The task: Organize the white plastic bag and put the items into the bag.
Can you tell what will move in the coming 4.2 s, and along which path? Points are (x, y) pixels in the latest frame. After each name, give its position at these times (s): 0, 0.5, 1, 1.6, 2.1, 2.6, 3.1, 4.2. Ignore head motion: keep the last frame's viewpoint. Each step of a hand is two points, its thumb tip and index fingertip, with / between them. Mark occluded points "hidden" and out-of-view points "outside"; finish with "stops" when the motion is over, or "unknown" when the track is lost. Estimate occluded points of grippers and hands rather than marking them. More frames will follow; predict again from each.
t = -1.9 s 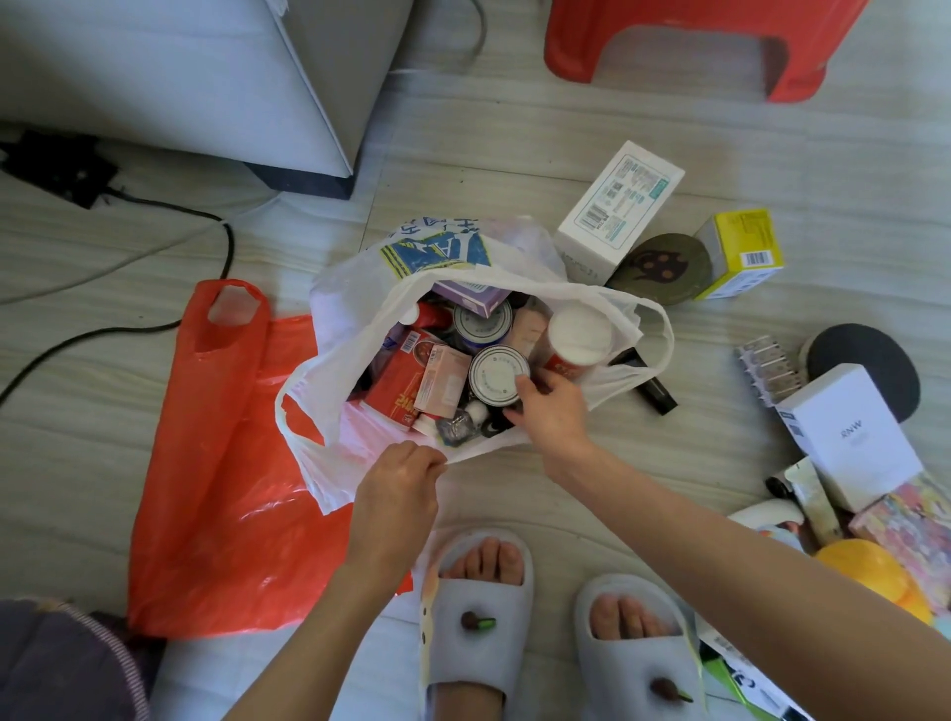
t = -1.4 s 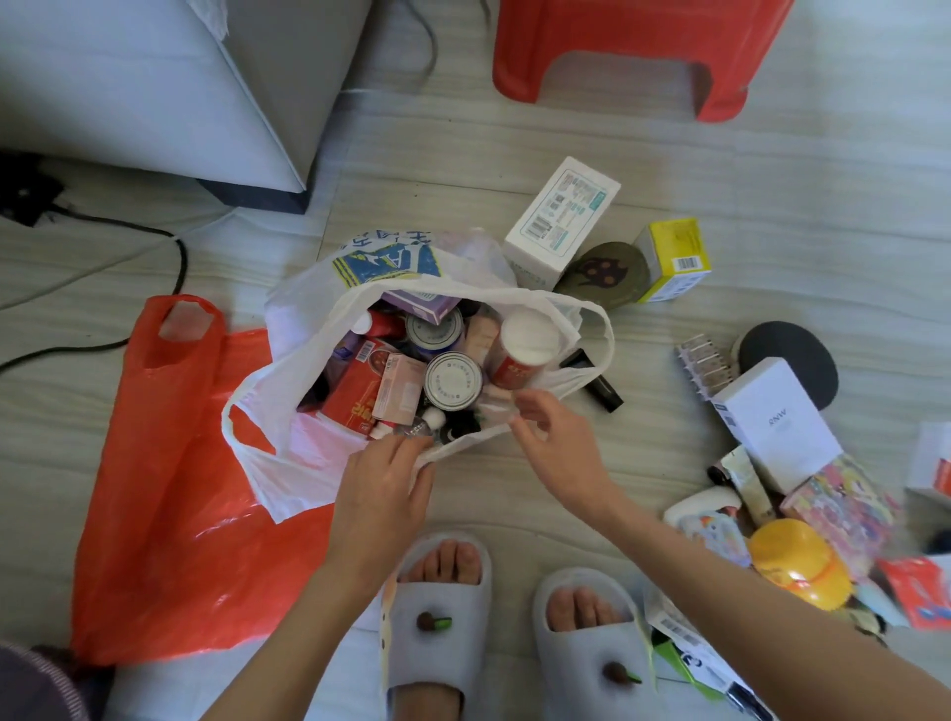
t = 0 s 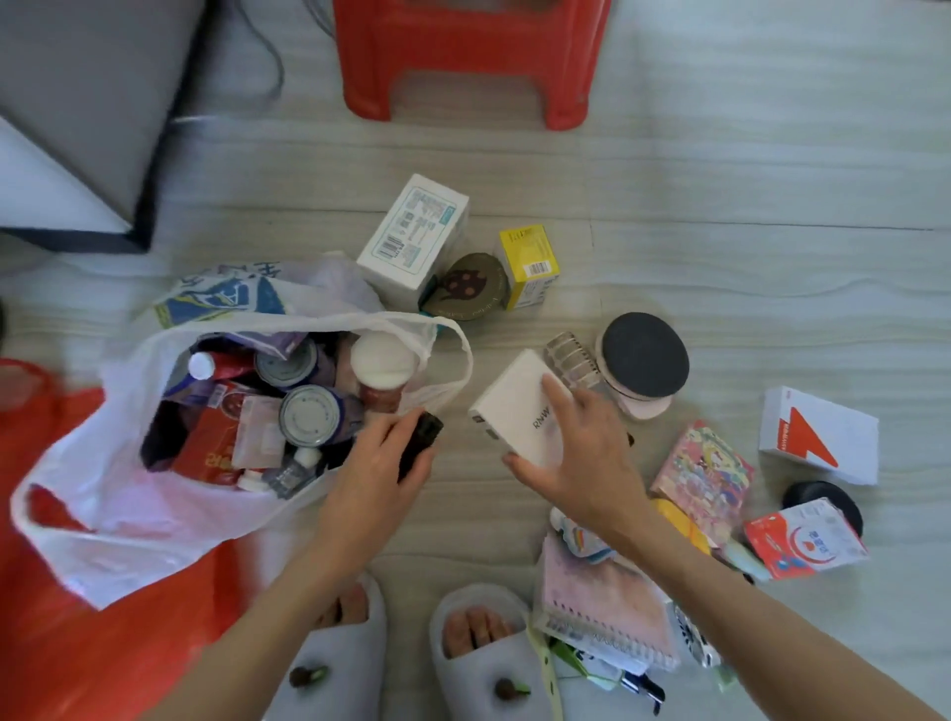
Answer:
white RNW box: (523, 409) (269, 379) (260, 385) (267, 404) (267, 404) (267, 404) (267, 404) hidden
small black tube: (421, 439) (223, 434) (177, 450) (177, 450) hidden hidden hidden hidden
white and teal box: (413, 238) (413, 238) (413, 238) (413, 238) (419, 228) (424, 228) (311, 286) (193, 391)
olive oval pouch with ladybug print: (467, 287) (467, 287) (467, 287) (467, 287) (464, 289) (462, 280) (426, 325) (300, 350)
left hand: (431, 450)/(418, 410) (236, 459)/(206, 394) (274, 454)/(239, 404) (305, 496)/(316, 452) (410, 282)/(388, 222) (415, 245)/(363, 181) (247, 300)/(229, 263) (94, 430)/(118, 432)
right hand: (507, 455)/(545, 386) (254, 418)/(296, 344) (315, 453)/(310, 392) (481, 399)/(481, 387) (477, 299)/(469, 311) (470, 282)/(461, 280) (447, 315)/(439, 334) (267, 337)/(285, 306)

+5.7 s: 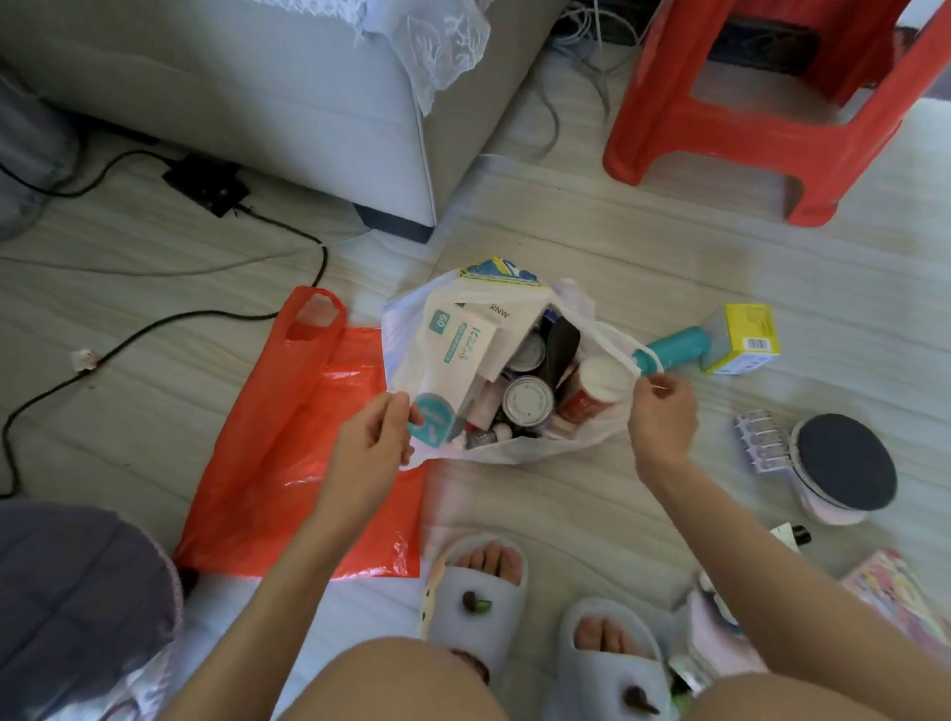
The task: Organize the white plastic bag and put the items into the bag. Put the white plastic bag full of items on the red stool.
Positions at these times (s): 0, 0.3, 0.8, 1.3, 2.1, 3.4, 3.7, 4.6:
white plastic bag: (502, 364) (508, 364) (510, 362) (513, 386) (529, 395) hidden hidden hidden
white RNW box: (508, 320) (507, 324) (522, 333) (559, 371) (567, 361) hidden hidden hidden
white and teal box: (446, 369) (444, 371) (446, 367) (487, 348) (493, 346) hidden hidden hidden
olive oval pouch with ladybug print: (560, 349) (565, 350) (570, 341) (596, 393) (604, 397) hidden hidden hidden
purple can with silver lid: (528, 401) (526, 403) (529, 399) (550, 418) (543, 437) hidden hidden hidden
left hand: (402, 392)/(419, 423) (393, 386)/(416, 412) (359, 339)/(383, 371) (369, 152)/(394, 172) (428, 251)/(463, 224) unknown
right hand: (641, 378)/(645, 377) (636, 383)/(641, 379) (642, 350)/(675, 373) (724, 215)/(745, 201) (727, 255)/(707, 272) unknown

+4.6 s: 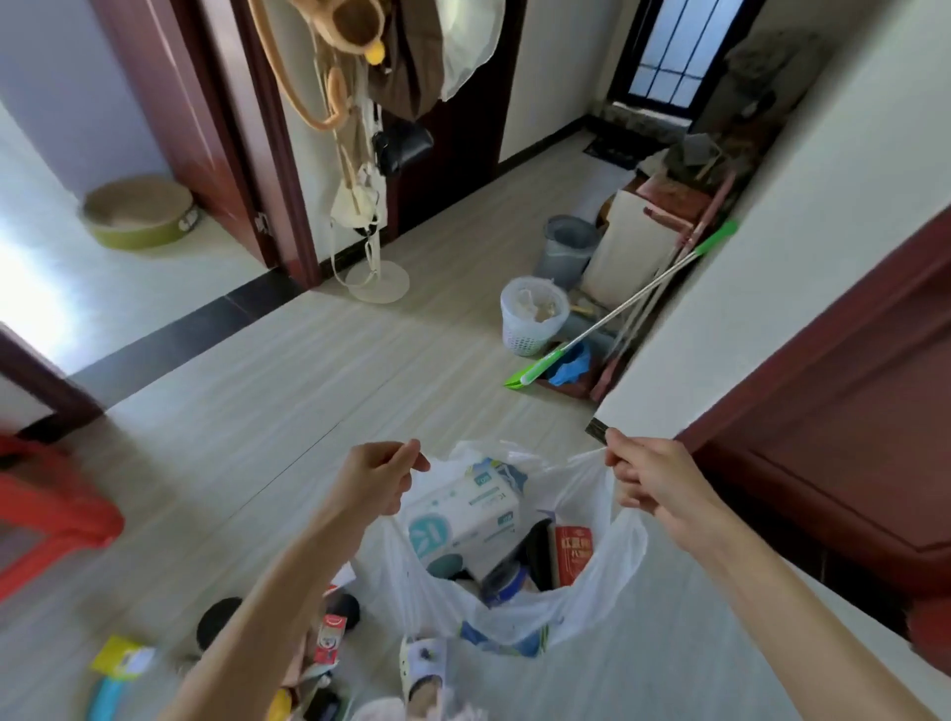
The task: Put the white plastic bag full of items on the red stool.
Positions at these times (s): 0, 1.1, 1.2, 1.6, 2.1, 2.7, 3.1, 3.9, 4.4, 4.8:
white plastic bag: (505, 550) (244, 158) (189, 157) outside outside outside outside outside outside outside
white RNW box: (499, 547) (252, 200) (203, 204) outside outside outside outside outside outside outside
white and teal box: (458, 516) (211, 158) (152, 158) outside outside outside outside outside outside outside
olive oval pouch with ladybug print: (538, 553) (268, 191) (219, 195) outside outside outside outside outside outside outside
purple can with silver lid: (507, 583) (275, 206) (226, 210) (2, 210) outside outside outside outside outside outside
left hand: (413, 439)/(424, 472) (149, 203)/(175, 207) (103, 216)/(131, 216) outside outside outside outside outside outside outside
right hand: (605, 431)/(610, 466) (240, 137)/(255, 144) (197, 148)/(213, 153) outside outside outside outside outside outside outside

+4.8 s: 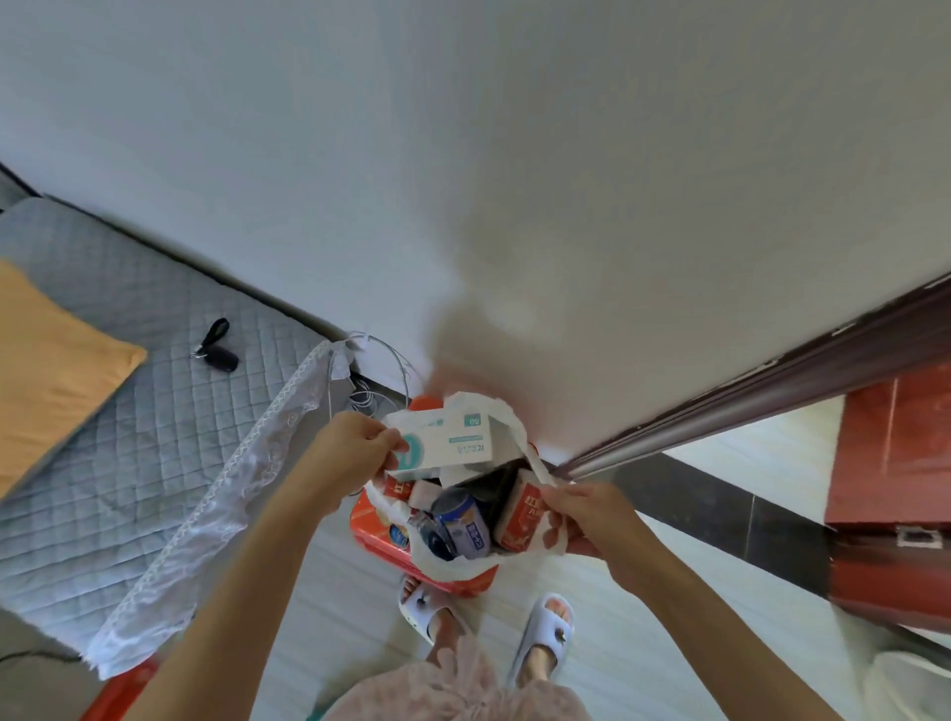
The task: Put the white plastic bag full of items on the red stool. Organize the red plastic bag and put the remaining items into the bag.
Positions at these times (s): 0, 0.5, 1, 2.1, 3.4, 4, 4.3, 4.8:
white plastic bag: (461, 491) (469, 473) (467, 501) (455, 476) (442, 481) stops
white RNW box: (468, 471) (475, 453) (478, 466) (476, 454) hidden hidden hidden hidden
white and teal box: (440, 440) (449, 428) (446, 454) (451, 427) (462, 451) stops
olive oval pouch with ladybug print: (496, 491) (502, 465) (501, 491) (484, 490) hidden hidden hidden hidden
purple can with silver lid: (462, 522) (469, 490) (449, 520) (433, 515) hidden hidden hidden hidden
left hand: (394, 428)/(406, 453) (404, 345)/(417, 347) (394, 428)/(407, 418) (385, 437)/(405, 443) outside unknown
right hand: (536, 487)/(540, 514) (582, 396)/(583, 379) (554, 455)/(535, 455) (527, 492)/(515, 495) outside outside unknown

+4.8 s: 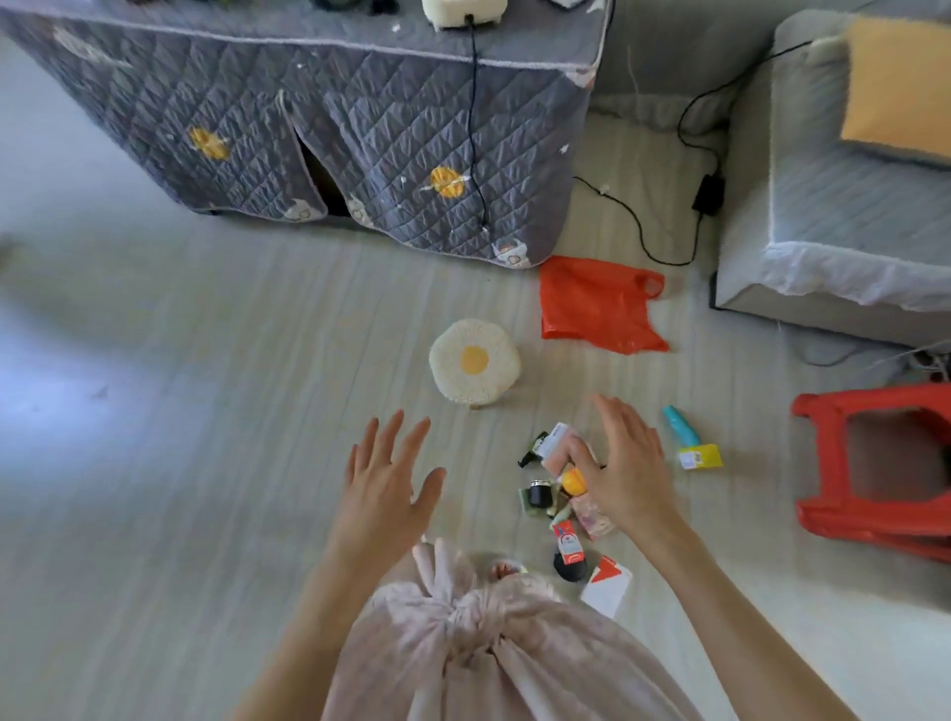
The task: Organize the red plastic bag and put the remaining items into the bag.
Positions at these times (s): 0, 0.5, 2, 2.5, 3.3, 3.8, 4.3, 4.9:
red plastic bag: (599, 303) (599, 303) (599, 303) (599, 307) (661, 311) (671, 328) (664, 304) (654, 307)
left hand: (440, 470)/(423, 415) (446, 241)/(456, 231) (624, 274)/(642, 271) (635, 266)/(636, 264) (700, 263)/(702, 265) (734, 248)/(725, 258) (714, 230)/(708, 240) (698, 266)/(713, 274)
right hand: (574, 436)/(597, 393) (563, 282)/(604, 288) (653, 320)/(660, 333) (672, 322)/(669, 321) (721, 255)/(702, 268) (730, 307)/(740, 306) (721, 306)/(720, 299) (710, 287)/(715, 297)

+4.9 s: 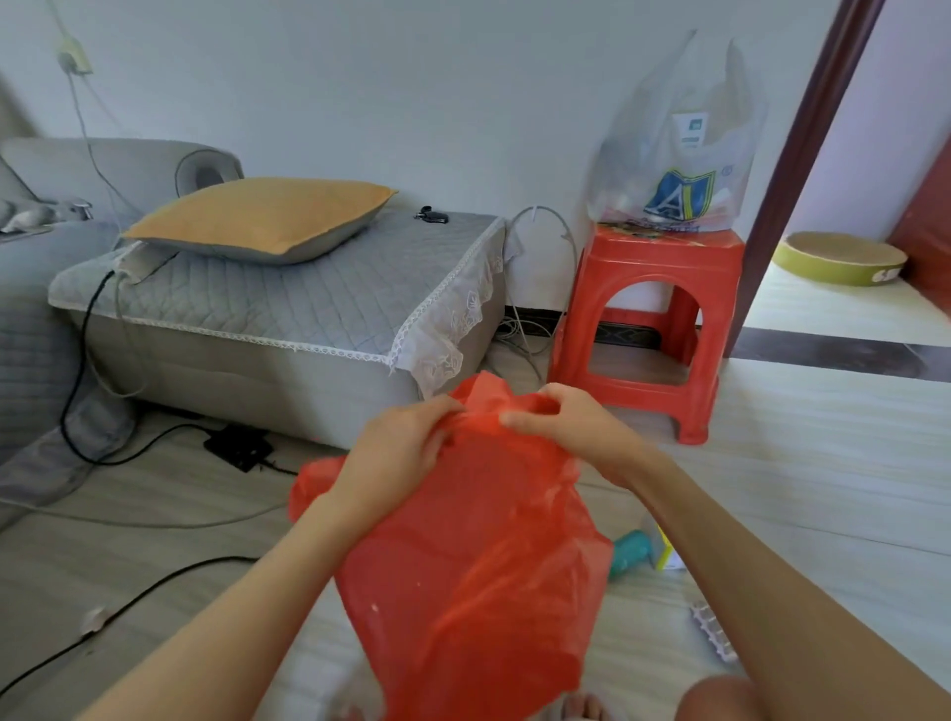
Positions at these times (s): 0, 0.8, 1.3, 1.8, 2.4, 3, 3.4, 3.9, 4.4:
red plastic bag: (468, 557) (707, 504) (706, 481) (671, 511) (621, 461) (594, 469) (636, 484) (658, 490) (656, 474)
left hand: (449, 425)/(468, 407) (650, 357)/(654, 372) (574, 396)/(601, 396) (700, 449)/(693, 387) (607, 363)/(598, 385) (610, 336)/(590, 371) (587, 369)/(580, 353) (668, 399)/(672, 378) (630, 340)/(616, 378)
right hand: (498, 418)/(516, 418) (724, 452)/(752, 411) (729, 397)/(739, 425) (716, 378)/(701, 403) (668, 398)/(675, 358) (659, 419)/(659, 419) (680, 402)/(689, 425) (715, 388)/(706, 377) (661, 408)/(684, 335)

